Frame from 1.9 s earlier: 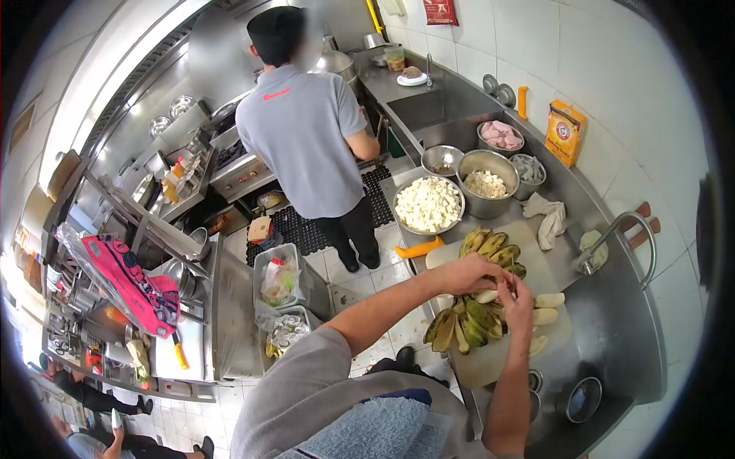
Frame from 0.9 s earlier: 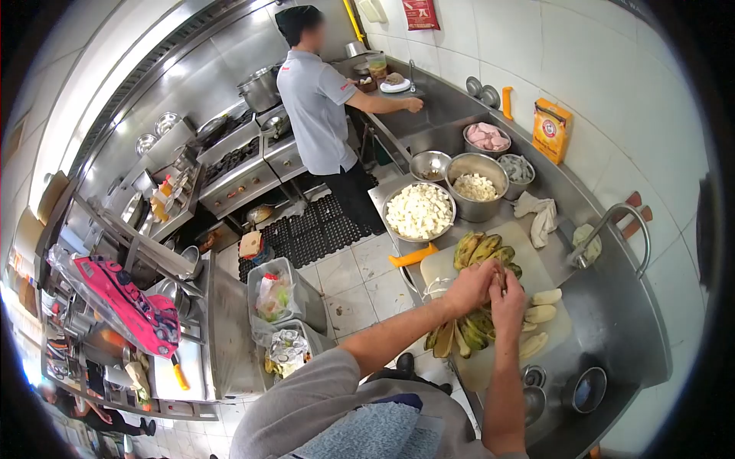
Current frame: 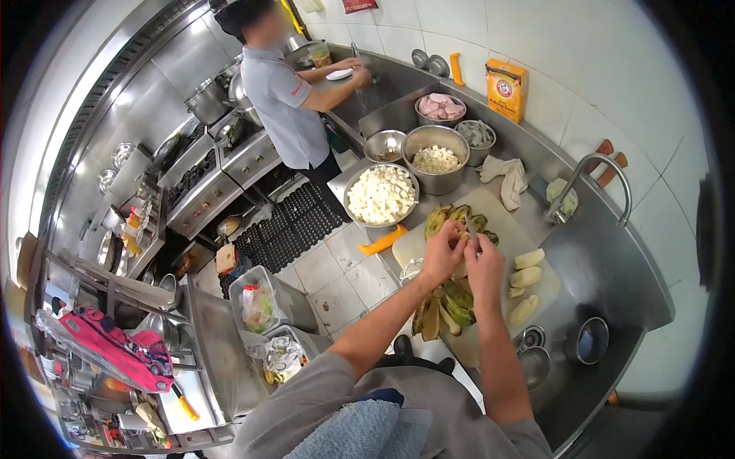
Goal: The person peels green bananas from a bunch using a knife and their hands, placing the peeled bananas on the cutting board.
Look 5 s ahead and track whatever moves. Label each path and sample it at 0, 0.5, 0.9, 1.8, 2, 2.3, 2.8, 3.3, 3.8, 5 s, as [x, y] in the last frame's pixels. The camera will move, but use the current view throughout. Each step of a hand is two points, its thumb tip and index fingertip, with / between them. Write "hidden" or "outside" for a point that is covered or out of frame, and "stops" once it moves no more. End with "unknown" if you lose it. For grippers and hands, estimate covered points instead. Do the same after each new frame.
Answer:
small paring knife: [473, 234] [470, 235] [463, 241] [470, 251] [470, 250] [473, 249] [482, 255] hidden hidden hidden
single banana: [463, 252] [460, 258] [457, 266] [460, 267] [460, 267] [461, 266] [464, 262] [462, 267] [466, 269] [460, 264]
left hand: [466, 237]/[461, 229] [464, 238]/[459, 231] [457, 246]/[450, 245] [457, 254]/[455, 248] [460, 253]/[458, 246] [461, 252]/[458, 246] [457, 253]/[457, 247] [456, 257]/[456, 252] [458, 261]/[457, 255] [468, 276]/[467, 256]
right hand: [470, 241]/[473, 237] [469, 244]/[475, 246] [459, 252]/[470, 250] [465, 258]/[470, 255] [467, 258]/[470, 253] [467, 257]/[471, 252] [477, 256]/[476, 250] [475, 257]/[472, 254] [479, 254]/[479, 257] [472, 266]/[471, 260]

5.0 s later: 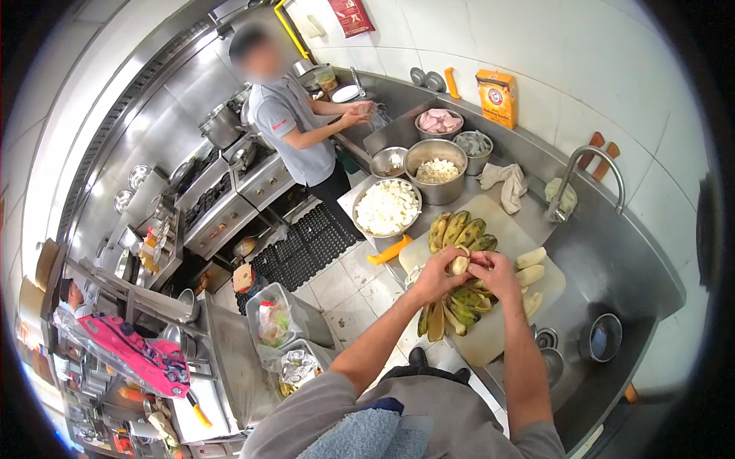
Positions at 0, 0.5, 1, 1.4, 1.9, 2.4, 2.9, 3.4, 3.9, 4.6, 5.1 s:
small paring knife: hidden [472, 257] [476, 255] [476, 251] [475, 247] [475, 247] [494, 259] [564, 294] [567, 286] [556, 278] [555, 285]
single banana: [459, 264] [458, 267] [452, 278] [453, 279] [459, 279] [454, 284] [419, 291] [531, 287] [550, 278] [534, 289] [523, 290]
green banana peel: [463, 252] [464, 259] [470, 260] [469, 258] [468, 257] [468, 262] [466, 271] hidden hidden hidden hidden
left hand: [467, 275]/[465, 256] [465, 278]/[465, 258] [466, 283]/[468, 264] [465, 284]/[469, 259] [462, 286]/[464, 266] [460, 288]/[456, 270] [435, 297]/[431, 273] [478, 290]/[469, 246] [479, 302]/[479, 290] [498, 279]/[494, 256] [494, 280]/[487, 254]
right hand: [471, 265]/[470, 260] [470, 265]/[474, 262] [472, 267]/[476, 259] [470, 265]/[471, 254] [467, 259]/[473, 252] [469, 268]/[473, 253] [480, 264]/[489, 254] [545, 282]/[548, 274] [557, 269]/[560, 271] [538, 278]/[552, 269] [548, 280]/[558, 274]

